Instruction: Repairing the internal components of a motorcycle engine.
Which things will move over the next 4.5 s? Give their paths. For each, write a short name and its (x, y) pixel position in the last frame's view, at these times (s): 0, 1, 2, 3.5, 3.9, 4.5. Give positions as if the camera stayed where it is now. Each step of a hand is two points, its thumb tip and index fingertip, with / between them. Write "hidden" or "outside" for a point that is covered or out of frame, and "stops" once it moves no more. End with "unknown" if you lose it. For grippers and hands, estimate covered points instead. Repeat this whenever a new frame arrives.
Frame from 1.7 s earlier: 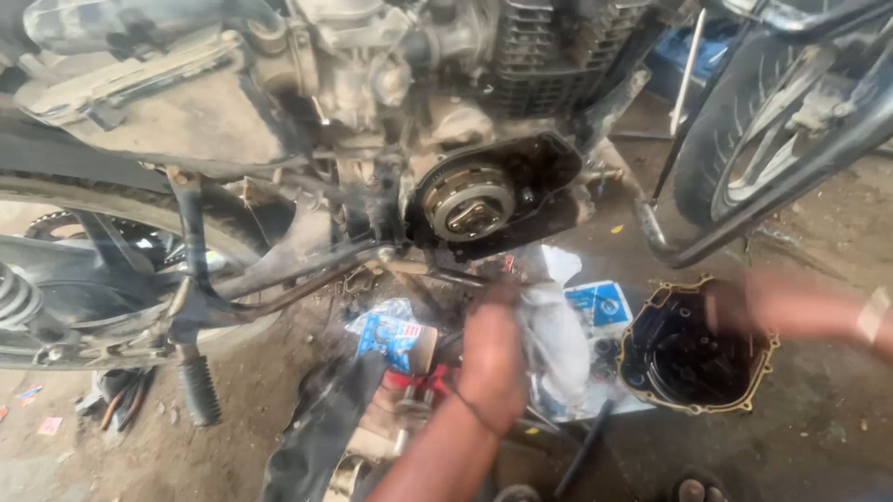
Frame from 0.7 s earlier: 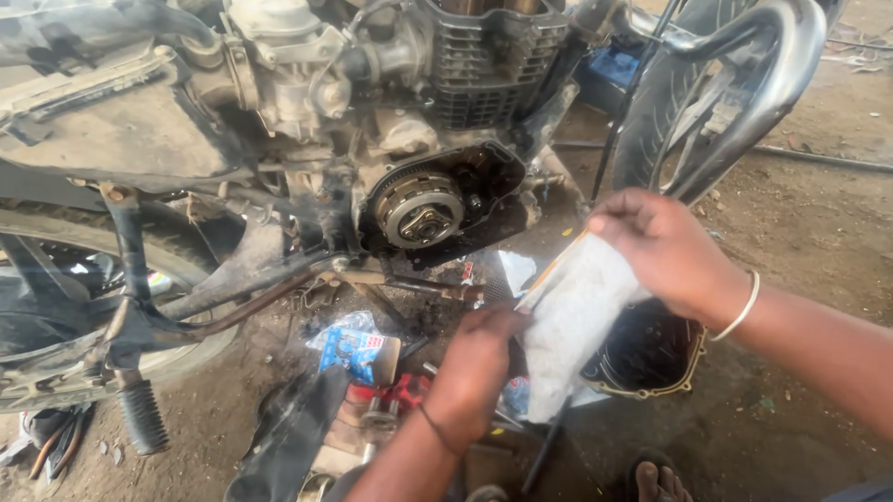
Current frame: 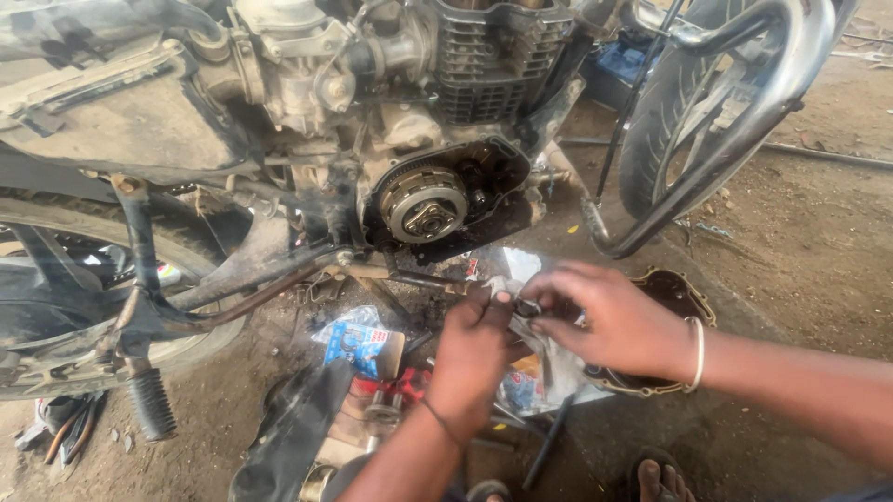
white wiping rag: (547, 349) (522, 324) hidden outside stops
small dark lock nut: (527, 307) (548, 271) (546, 305) hidden hidden hidden
left hand: (503, 295)/(522, 303) (481, 300)/(492, 278) unknown
right hand: (540, 325)/(528, 304) (561, 273)/(547, 272) (551, 333)/(554, 300) unknown

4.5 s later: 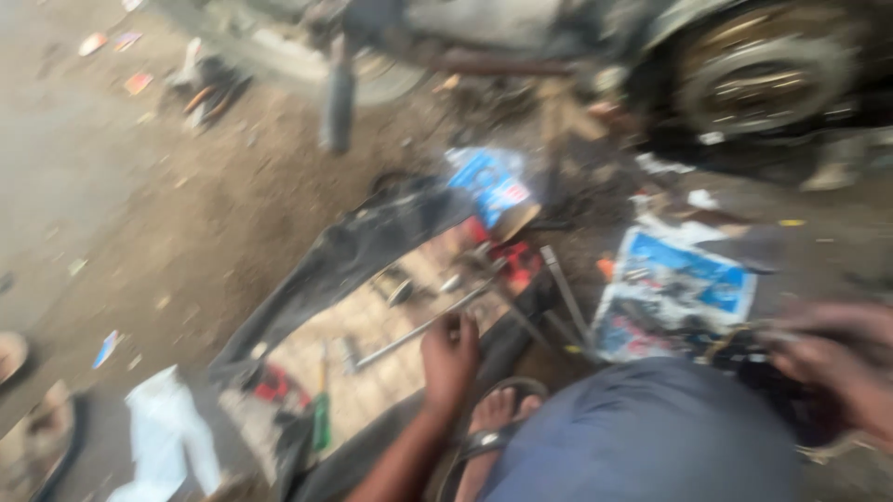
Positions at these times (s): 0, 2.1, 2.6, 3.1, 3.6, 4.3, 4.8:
round silver oil filter rotor: (395, 289) (395, 289) (395, 289) (417, 279) (630, 383) (628, 368) (616, 363)
small dark lock nut: hidden hidden hidden hidden (628, 375) (638, 372) (612, 356)
left hand: (470, 316)/(472, 324) outside (413, 389)/(422, 347) (417, 288)/(405, 267) (619, 419)/(617, 338) (625, 393)/(625, 343) (605, 385)/(608, 335)

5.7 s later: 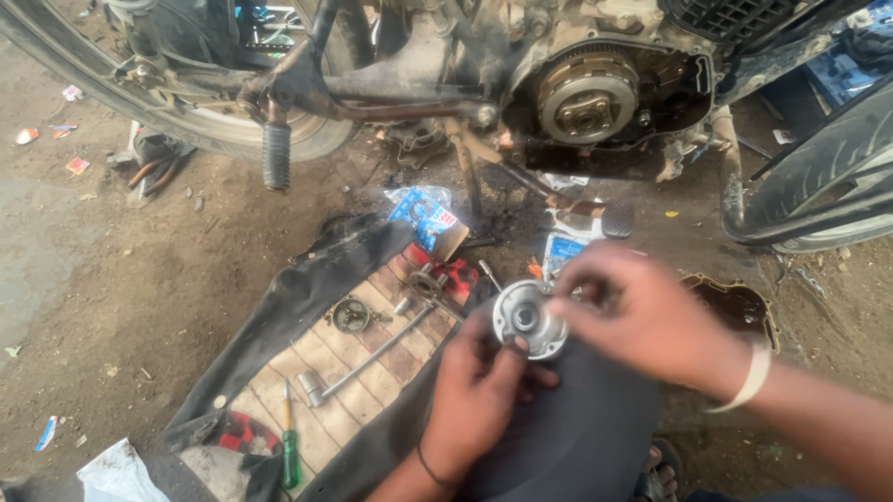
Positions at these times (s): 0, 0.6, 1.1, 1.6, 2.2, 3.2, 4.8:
round silver oil filter rotor: (530, 319) (531, 317) (529, 314) (530, 318) (537, 321) (521, 327) (600, 312)
small dark lock nut: (526, 317) (526, 315) (526, 310) (530, 318) (537, 319) (522, 326) (585, 322)
left hand: (523, 339)/(523, 307) (526, 338)/(523, 305) (530, 343)/(522, 303) (535, 345)/(534, 315) (538, 347)/(539, 311) (526, 350)/(528, 313) (622, 366)/(579, 307)
right hand: (557, 318)/(562, 297) (569, 322)/(548, 267) (566, 331)/(557, 300) (555, 347)/(544, 329) (552, 335)/(556, 315) (539, 351)/(534, 326) (655, 308)/(662, 285)

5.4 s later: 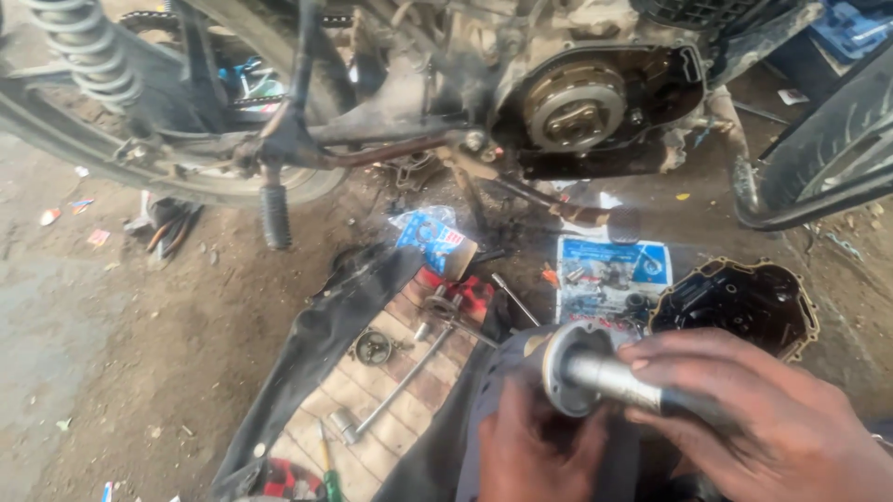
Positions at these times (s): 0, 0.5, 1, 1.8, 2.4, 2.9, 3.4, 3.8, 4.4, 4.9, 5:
round silver oil filter rotor: (575, 368) (560, 365) (564, 366) (552, 357) (576, 369) (575, 342) (546, 326) (519, 317) (533, 322) (655, 151) (651, 148)
cylindrical steel socket tool: (621, 382) (618, 379) (608, 385) (609, 378) (611, 390) (619, 359) (632, 350) (630, 362) (674, 390) (787, 408) (800, 410)
left hand: (607, 408)/(567, 357) (594, 401)/(549, 354) (596, 402)/(550, 361) (572, 399)/(541, 349) (584, 407)/(568, 379) (592, 393)/(574, 344) (552, 363)/(533, 313) (528, 338)/(513, 305) (539, 314)/(535, 305) (656, 182)/(673, 159) (652, 173)/(667, 156)
right hand: (641, 433)/(631, 378) (649, 434)/(644, 378) (639, 449)/(628, 388) (613, 422)/(633, 371) (602, 421)/(620, 359) (593, 365)/(594, 352) (644, 375)/(607, 330) (640, 390)/(611, 337) (679, 439)/(648, 361) (763, 440)/(750, 371) (780, 432)/(757, 389)

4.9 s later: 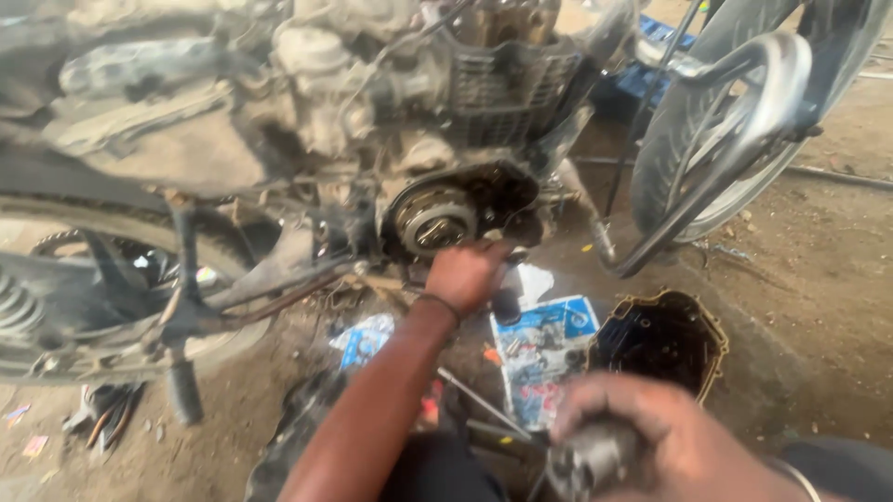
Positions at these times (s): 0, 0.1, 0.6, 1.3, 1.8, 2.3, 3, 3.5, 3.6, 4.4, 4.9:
round silver oil filter rotor: (494, 245) (495, 241) (489, 234) (494, 239) (492, 231) (483, 239) (484, 241) (485, 237) (485, 236) (486, 230) (483, 228)
cylindrical steel socket tool: (593, 462) (608, 458) (630, 442) hidden hidden (628, 462) (607, 448) (600, 443) (599, 443) (588, 436) (580, 391)
left hand: (504, 269)/(509, 248) (503, 260)/(509, 244) (487, 251)/(496, 234) (487, 245)/(464, 233) (485, 242)/(461, 214) (477, 245)/(455, 213) (477, 246)/(461, 212) (499, 240)/(498, 216) (504, 237)/(500, 207) (478, 236)/(464, 202) (468, 234)/(476, 219)
right hand: (578, 500)/(566, 434) (594, 486)/(578, 448) (603, 454)/(595, 452) (586, 459)/(584, 468) (594, 482)/(593, 485) outside/(599, 458) (603, 485)/(589, 452) (569, 447)/(559, 430) (560, 436)/(550, 421) (580, 442)/(567, 439) (583, 438)/(577, 437)

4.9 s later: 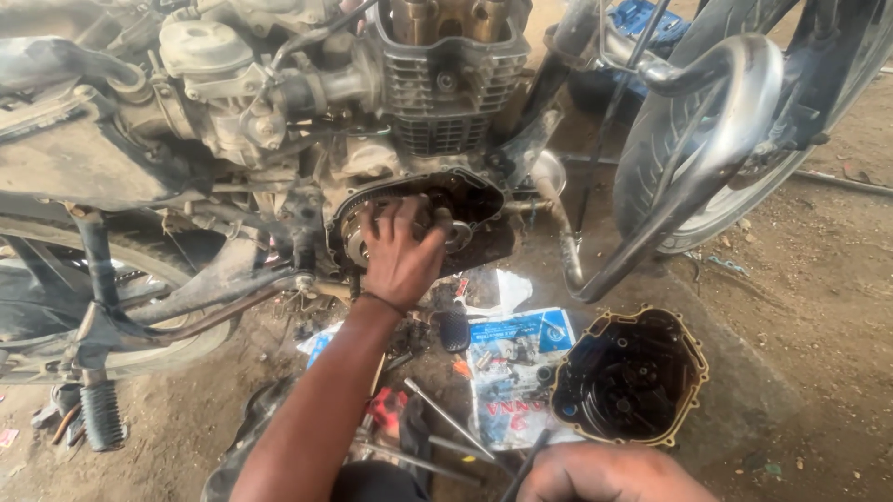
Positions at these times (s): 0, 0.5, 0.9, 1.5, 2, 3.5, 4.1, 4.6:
cylindrical steel socket tool: (536, 450) (533, 399) (493, 296) (470, 255) (461, 254) (460, 265) (458, 263) (452, 261)
left hand: (439, 236)/(447, 219) (439, 252)/(451, 236) (433, 258)/(449, 238) (418, 267)/(428, 246) (415, 272)/(425, 250) (453, 249)/(465, 255) (448, 248)/(462, 259) (446, 246)/(466, 249)
right hand: outside (529, 446)/(522, 402) (490, 303)/(487, 307) (462, 257)/(478, 258) (457, 246)/(479, 251) (458, 265)/(474, 257) (462, 279)/(473, 262) (459, 287)/(454, 264)

